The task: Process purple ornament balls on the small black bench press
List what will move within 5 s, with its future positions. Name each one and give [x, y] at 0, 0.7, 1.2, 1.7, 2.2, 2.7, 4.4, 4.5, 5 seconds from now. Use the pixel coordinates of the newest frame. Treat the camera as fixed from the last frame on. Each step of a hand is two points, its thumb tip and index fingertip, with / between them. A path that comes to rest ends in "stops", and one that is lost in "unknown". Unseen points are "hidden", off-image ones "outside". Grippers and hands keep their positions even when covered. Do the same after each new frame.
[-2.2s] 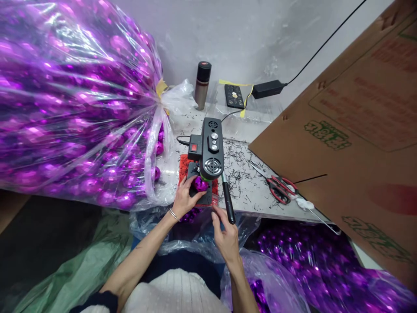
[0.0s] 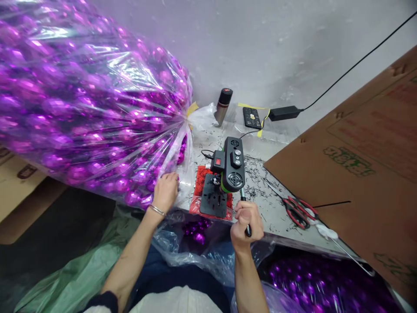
purple ornament ball: hidden [186, 182] [200, 192] [211, 195] [217, 197] [217, 198] hidden hidden hidden
purple ornament ball: hidden hidden hidden hidden hidden hidden [184, 161] [188, 168] [203, 190]
left hand: [178, 184]/[182, 179] [182, 178]/[183, 173] [201, 190]/[200, 183] [216, 202]/[210, 187] [219, 204]/[215, 188] [220, 206]/[215, 188] [189, 163]/[184, 152] [189, 167]/[187, 159] [207, 189]/[199, 181]
right hand: [243, 211]/[233, 222] [242, 212]/[232, 220] [241, 212]/[232, 219] [242, 211]/[233, 219] [241, 215]/[230, 220] [239, 218]/[229, 221] [242, 212]/[232, 222] [242, 211]/[232, 221] [245, 210]/[235, 220]

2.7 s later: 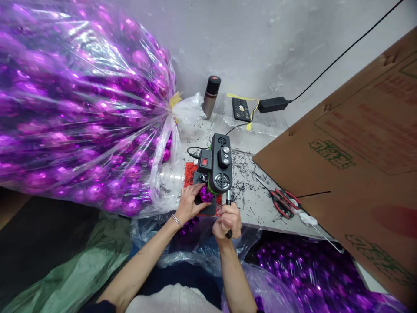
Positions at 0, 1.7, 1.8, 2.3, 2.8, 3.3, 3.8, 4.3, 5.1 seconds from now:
black press lever handle: [229, 221] [233, 221] [233, 221] [237, 220] [244, 215] [240, 219] [230, 220] [228, 220] [239, 220]
purple ornament ball: hidden [170, 159] [174, 167] [192, 189] [201, 190] [206, 193] [206, 194] [206, 193] [204, 212]
left hand: [210, 203]/[205, 185] [175, 161]/[169, 149] [175, 166]/[172, 157] [195, 188]/[187, 179] [205, 196]/[197, 184] [209, 200]/[205, 185] [209, 202]/[205, 186] [209, 201]/[205, 185] [198, 206]/[195, 188]
right hand: [228, 219]/[218, 222] [230, 212]/[221, 223] [231, 212]/[221, 223] [234, 211]/[223, 223] [240, 203]/[229, 218] [235, 209]/[225, 220] [228, 218]/[217, 220] [226, 219]/[217, 220] [237, 209]/[225, 221]

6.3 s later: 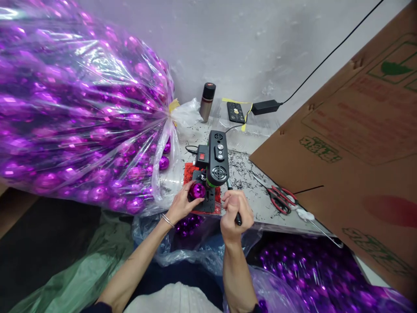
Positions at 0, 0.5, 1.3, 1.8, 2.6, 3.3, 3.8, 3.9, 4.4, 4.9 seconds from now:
black press lever handle: [236, 208] [234, 211] [226, 214] [223, 212] [231, 212] stops
purple ornament ball: [197, 191] [205, 190] [205, 191] [204, 192] [191, 211] hidden hidden hidden hidden hidden
purple ornament ball: hidden hidden hidden hidden hidden [173, 171] [181, 186] [178, 185] [182, 185] [194, 191]
left hand: [201, 197]/[196, 180] [206, 199]/[205, 182] [209, 201]/[205, 183] [210, 200]/[205, 183] [163, 167]/[165, 156] [172, 169]/[174, 164] [189, 188]/[185, 178] [187, 187]/[181, 178] [184, 183]/[183, 176] [199, 195]/[193, 179]
right hand: [231, 198]/[222, 210] [229, 201]/[220, 212] [224, 211]/[214, 215] [224, 212]/[214, 215] [229, 202]/[219, 213] stops

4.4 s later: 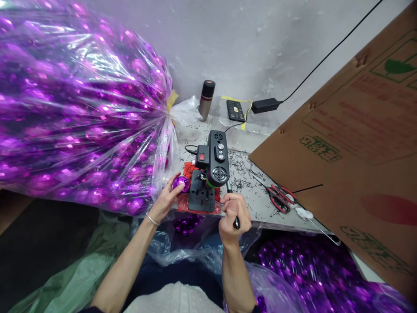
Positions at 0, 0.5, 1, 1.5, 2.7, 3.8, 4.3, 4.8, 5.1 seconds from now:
black press lever handle: [235, 211] [234, 212] [234, 212] [236, 211] [227, 215] [236, 211] [230, 213] [234, 211] [236, 209]
purple ornament ball: [182, 185] [194, 191] [200, 190] [202, 191] [205, 192] [201, 199] hidden hidden hidden
purple ornament ball: hidden hidden hidden hidden hidden hidden hidden [169, 161] [192, 187]
left hand: [184, 183]/[183, 176] [198, 195]/[193, 179] [201, 197]/[199, 182] [204, 198]/[202, 182] [209, 199]/[204, 183] [206, 212]/[202, 190] [164, 164]/[160, 152] [170, 163]/[168, 154] [195, 190]/[189, 178]
right hand: [231, 202]/[221, 214] [230, 203]/[221, 214] [229, 203]/[220, 214] [231, 201]/[222, 213] [226, 212]/[215, 215] [232, 202]/[222, 213] [228, 204]/[218, 214] [232, 201]/[221, 212] [234, 198]/[223, 211]

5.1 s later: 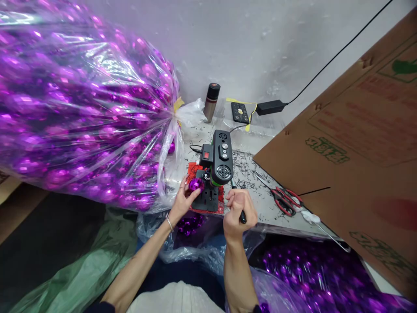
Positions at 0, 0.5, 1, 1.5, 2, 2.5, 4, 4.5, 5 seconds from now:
black press lever handle: [239, 207] [239, 208] [239, 209] [233, 212] [229, 213] [229, 213] [236, 211] stops
purple ornament ball: [196, 186] [207, 192] [208, 191] [208, 192] [209, 193] [210, 192] hidden hidden hidden
purple ornament ball: hidden hidden hidden hidden hidden hidden [179, 175] [203, 190] [208, 192]
left hand: [199, 189]/[193, 178] [209, 199]/[205, 185] [211, 198]/[207, 183] [212, 199]/[208, 183] [213, 200]/[209, 183] [212, 200]/[209, 183] [178, 173]/[180, 165] [208, 195]/[202, 183] [213, 198]/[207, 185]
right hand: [237, 195]/[226, 208] [235, 198]/[225, 209] [235, 199]/[225, 211] [231, 205]/[220, 212] [228, 210]/[218, 213] [230, 211]/[219, 214] [233, 202]/[223, 212] [236, 198]/[225, 210] [234, 202]/[224, 211]

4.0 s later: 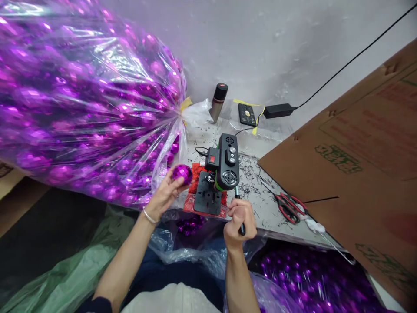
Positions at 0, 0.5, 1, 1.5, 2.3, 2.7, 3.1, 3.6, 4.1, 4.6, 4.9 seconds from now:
purple ornament ball: [182, 176] [206, 191] [210, 194] [211, 195] [212, 193] [201, 210] hidden hidden hidden hidden hidden
purple ornament ball: hidden hidden hidden hidden hidden hidden hidden [177, 183] [191, 194] [203, 192] [206, 191]
left hand: [182, 174]/[183, 166] [210, 197]/[204, 184] [215, 201]/[210, 187] [215, 200]/[210, 187] [215, 199]/[210, 186] [194, 201]/[195, 187] [176, 162]/[172, 153] [185, 183]/[181, 171] [190, 190]/[194, 187] [209, 199]/[202, 183] [210, 198]/[207, 182]
right hand: [238, 208]/[227, 218] [242, 205]/[230, 216] [239, 208]/[228, 217] [234, 215]/[221, 218] [235, 214]/[223, 219] [238, 208]/[227, 217] [236, 209]/[225, 218] [239, 207]/[228, 217] stops

